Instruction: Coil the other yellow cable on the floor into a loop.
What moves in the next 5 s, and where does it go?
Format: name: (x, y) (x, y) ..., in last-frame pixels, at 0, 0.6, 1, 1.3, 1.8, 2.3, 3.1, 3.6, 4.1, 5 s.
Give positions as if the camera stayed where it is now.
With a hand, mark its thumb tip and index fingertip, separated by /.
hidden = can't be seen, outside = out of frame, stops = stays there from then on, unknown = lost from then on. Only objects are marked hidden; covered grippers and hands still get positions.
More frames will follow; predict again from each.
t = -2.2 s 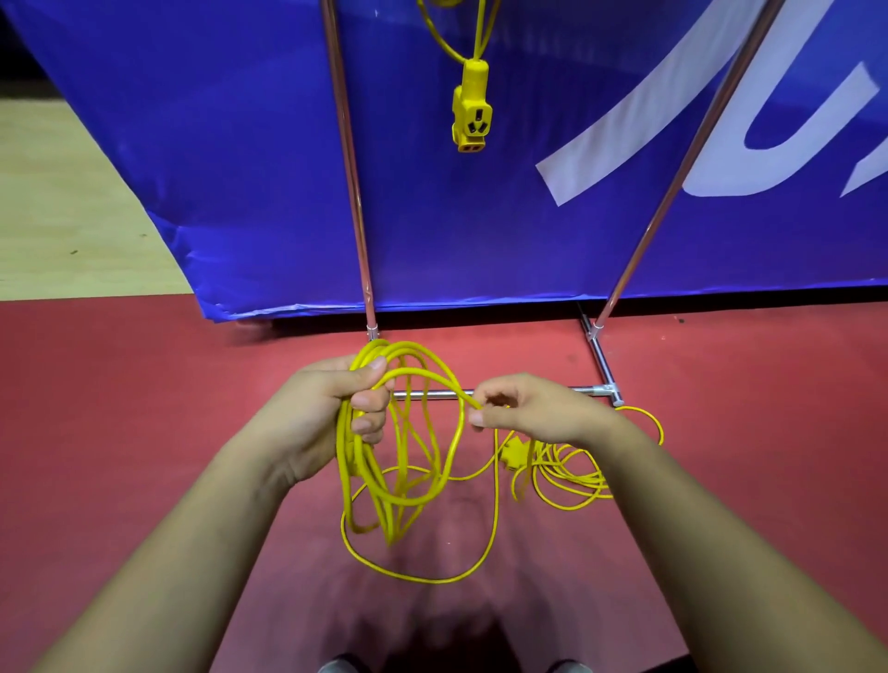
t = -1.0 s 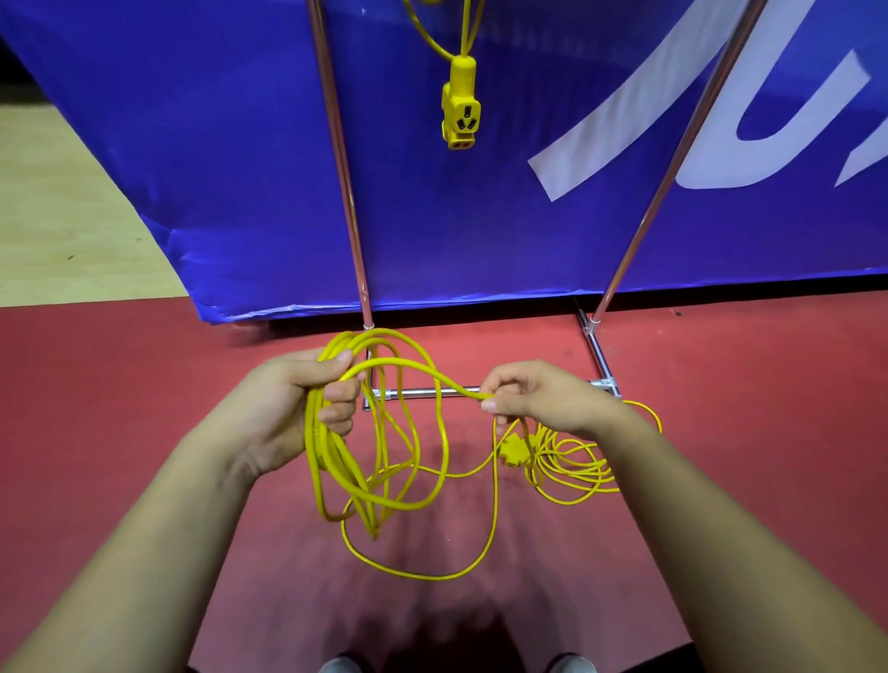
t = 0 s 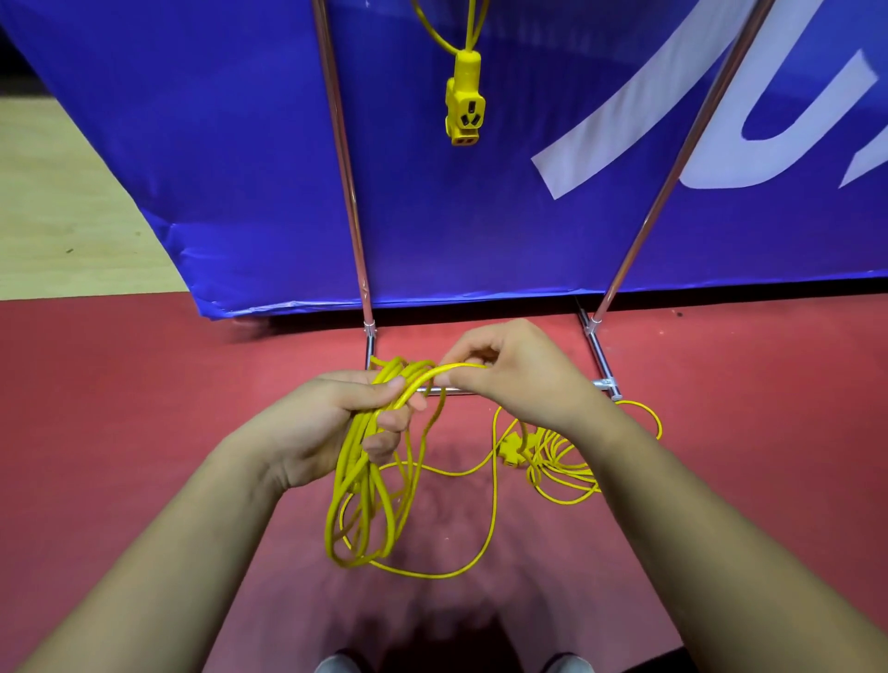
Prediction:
yellow extension cable: (377, 465) (359, 423) (346, 401) (340, 415) (401, 446) (365, 459) (370, 436) (373, 469) (381, 452) (380, 468)
left hand: (409, 387)/(425, 405) (352, 334)/(355, 349) (334, 317)/(351, 329) (352, 339)/(360, 355) (400, 361)/(401, 377) (391, 402)/(403, 416) (367, 355)/(372, 374) (387, 394)/(397, 411) (404, 382)/(415, 393) (403, 391)/(415, 414)
right hand: (436, 378)/(444, 381) (501, 427)/(514, 425) (482, 384)/(489, 395) (472, 439)/(481, 458) (461, 369)/(467, 389) (492, 342)/(490, 349) (479, 430)/(499, 440) (453, 359)/(451, 367) (423, 355)/(453, 391) (427, 376)/(435, 376)

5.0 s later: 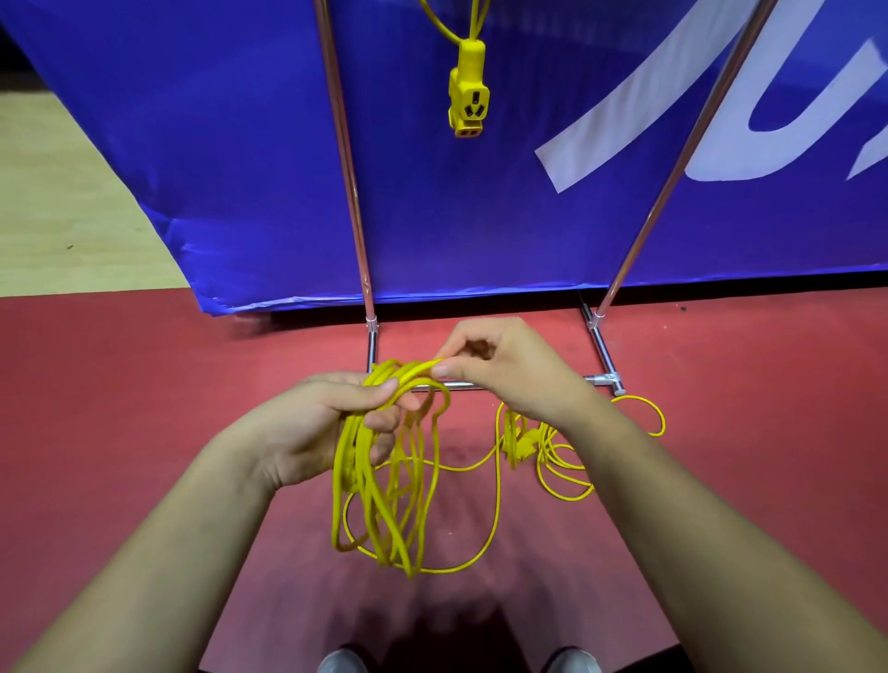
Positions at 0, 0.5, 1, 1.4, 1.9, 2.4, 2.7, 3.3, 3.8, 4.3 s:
yellow extension cable: (386, 465) (369, 457) (367, 442) (342, 471) (351, 470) (392, 473) (404, 457) (418, 437) (415, 439) (332, 417)
left hand: (409, 387)/(421, 410) (365, 353)/(361, 375) (343, 339)/(335, 362) (367, 387)/(352, 404) (370, 391)/(351, 405) (376, 382)/(333, 389) (358, 399)/(332, 397) (382, 389)/(370, 398) (380, 351)/(383, 364) (323, 311)/(348, 323)
right hand: (432, 372)/(440, 372) (477, 417)/(489, 421) (479, 390)/(490, 408) (445, 355)/(466, 331) (427, 398)/(414, 375) (426, 404)/(414, 375) (474, 394)/(480, 397) (479, 350)/(492, 363) (481, 363)/(483, 364) (488, 385)/(501, 402)

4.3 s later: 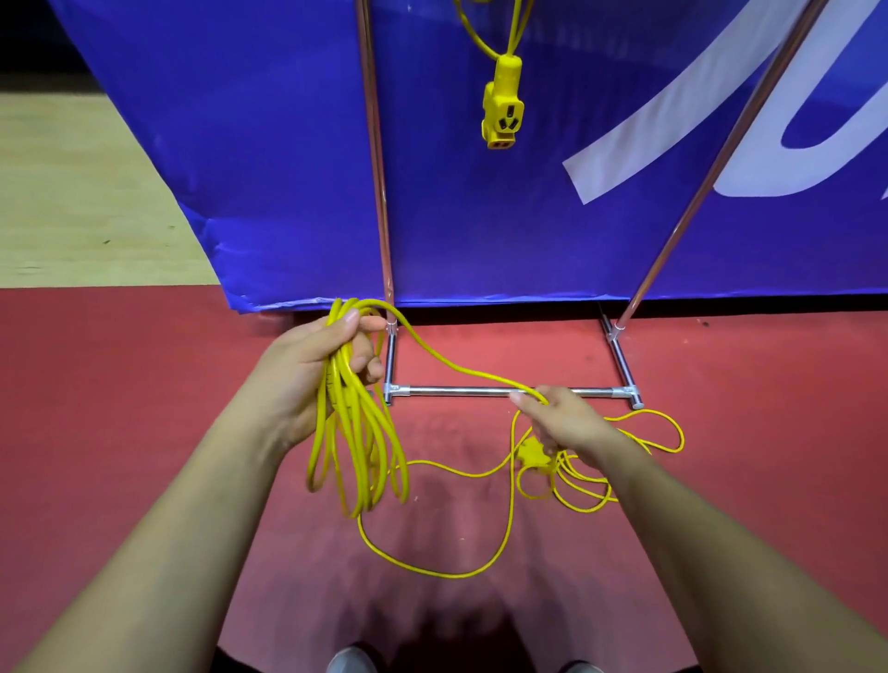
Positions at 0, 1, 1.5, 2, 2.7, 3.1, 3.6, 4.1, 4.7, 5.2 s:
yellow extension cable: (361, 416) (385, 440) (411, 460) (398, 444) (394, 446) (412, 467) (394, 463) (409, 457) (404, 418) (382, 405)
left hand: (360, 313)/(383, 326) (415, 388)/(421, 398) (424, 373)/(451, 395) (414, 375)/(423, 374) (413, 389)/(415, 391) (423, 394)/(439, 399) (419, 399)/(425, 404) (430, 384)/(429, 399) (374, 305)/(412, 315) (404, 341)/(412, 341)
right hand: (511, 392)/(523, 410) (519, 349)/(511, 356) (490, 354)/(485, 371) (481, 394)/(488, 402) (491, 402)/(496, 408) (453, 372)/(444, 374) (485, 385)/(472, 382) (469, 388)/(456, 370) (518, 418)/(519, 424) (483, 441)/(491, 446)

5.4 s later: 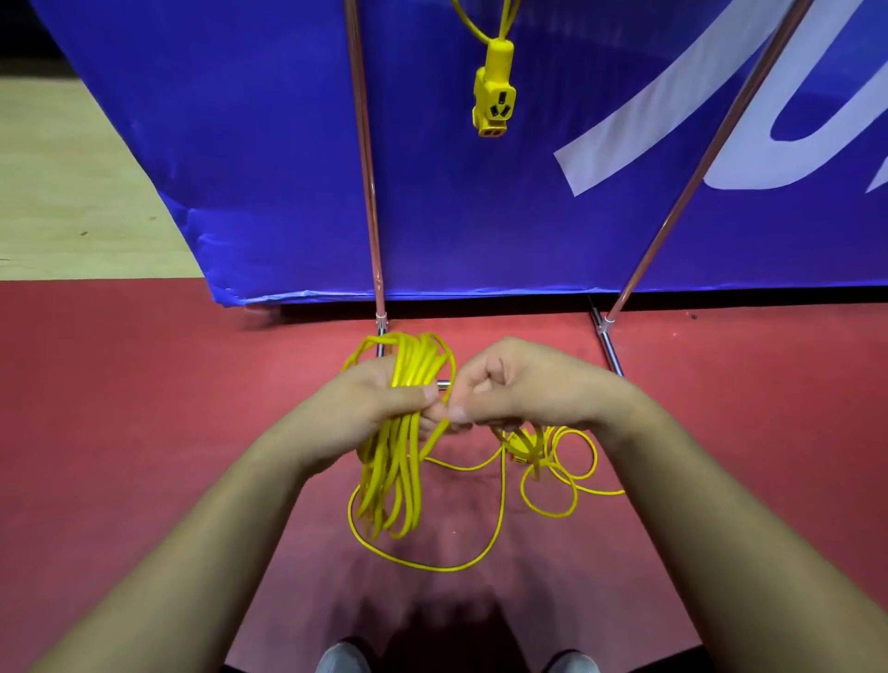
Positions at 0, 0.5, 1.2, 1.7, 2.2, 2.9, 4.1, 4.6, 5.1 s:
yellow extension cable: (400, 433) (388, 426) (352, 434) (408, 420) (397, 458) (374, 440) (375, 471) (388, 435) (393, 393)
left hand: (441, 391)/(449, 395) (416, 366)/(424, 383) (378, 381)/(384, 382) (392, 346)/(395, 347) (420, 391)/(434, 403) (384, 371)/(401, 381) (434, 417)/(431, 420) (391, 357)/(397, 372) (355, 299)/(362, 310)
right hand: (448, 418)/(462, 425) (498, 376)/(504, 375) (498, 353)/(491, 362) (470, 390)/(475, 395) (443, 379)/(447, 381) (488, 361)/(485, 360) (450, 384)/(443, 377) (500, 404)/(512, 409) (507, 404)/(511, 404)

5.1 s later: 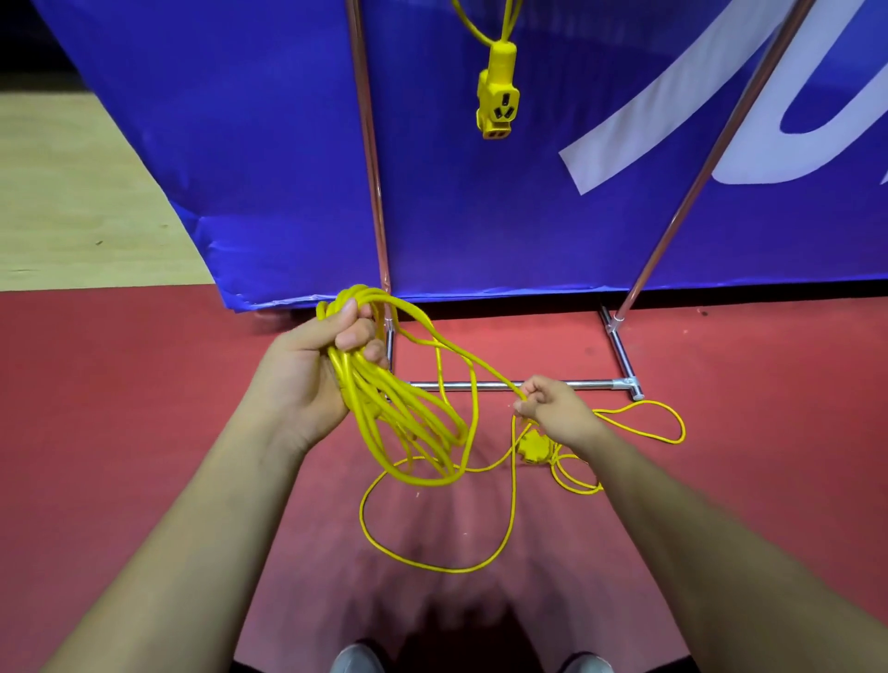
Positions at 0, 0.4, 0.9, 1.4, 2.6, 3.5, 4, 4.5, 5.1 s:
yellow extension cable: (402, 395) (380, 394) (410, 448) (384, 433) (391, 440) (393, 463) (386, 438) (398, 443) (378, 431)
left hand: (363, 303)/(370, 315) (367, 307)/(378, 326) (438, 387)/(439, 404) (422, 388)/(431, 389) (399, 368)/(415, 381) (437, 410)/(431, 423) (417, 411)/(413, 414) (431, 398)/(400, 415) (407, 397)/(389, 405)
right hand: (515, 405)/(520, 405) (515, 376)/(513, 384) (455, 380)/(467, 386) (500, 343)/(501, 354) (493, 368)/(494, 366) (463, 398)/(451, 392) (500, 383)/(494, 386) (451, 379)/(439, 363) (459, 370)/(468, 350)

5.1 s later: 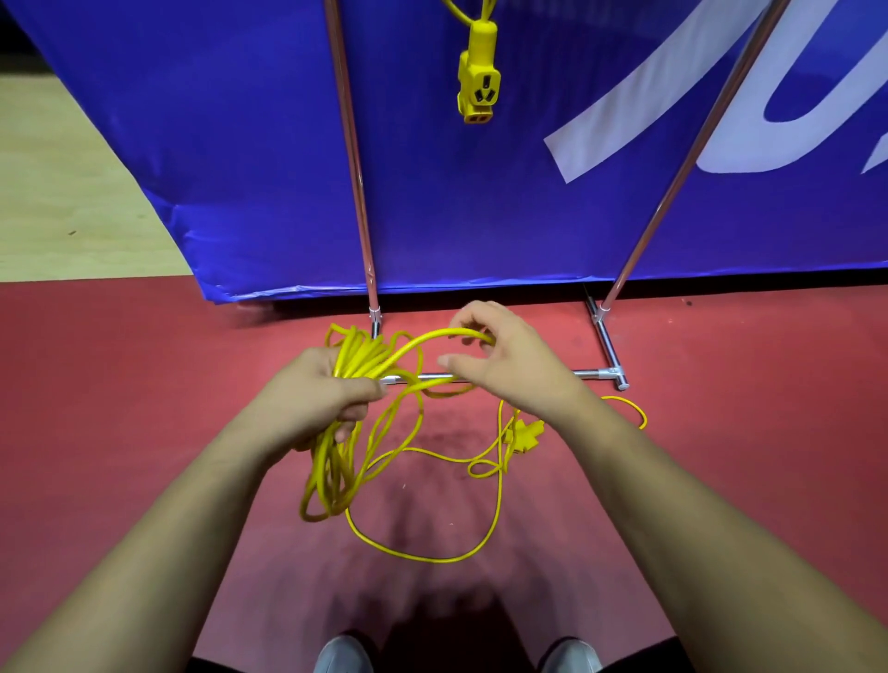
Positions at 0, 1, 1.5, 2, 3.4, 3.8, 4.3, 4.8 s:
yellow extension cable: (355, 423) (399, 434) (421, 396) (420, 404) (343, 388) (325, 398) (323, 379) (391, 425)
left hand: (385, 389)/(365, 397) (368, 355)/(339, 362) (355, 387)/(349, 373) (373, 397)/(380, 403) (338, 317)/(310, 339) (325, 317)/(308, 331) (313, 297)/(329, 300) (377, 340)/(381, 351)
right hand: (438, 361)/(448, 340) (479, 392)/(485, 384) (497, 343)/(502, 338) (498, 350)/(493, 336) (485, 338)/(484, 351) (490, 353)/(489, 354) (471, 376)/(473, 379) (458, 383)/(463, 391)

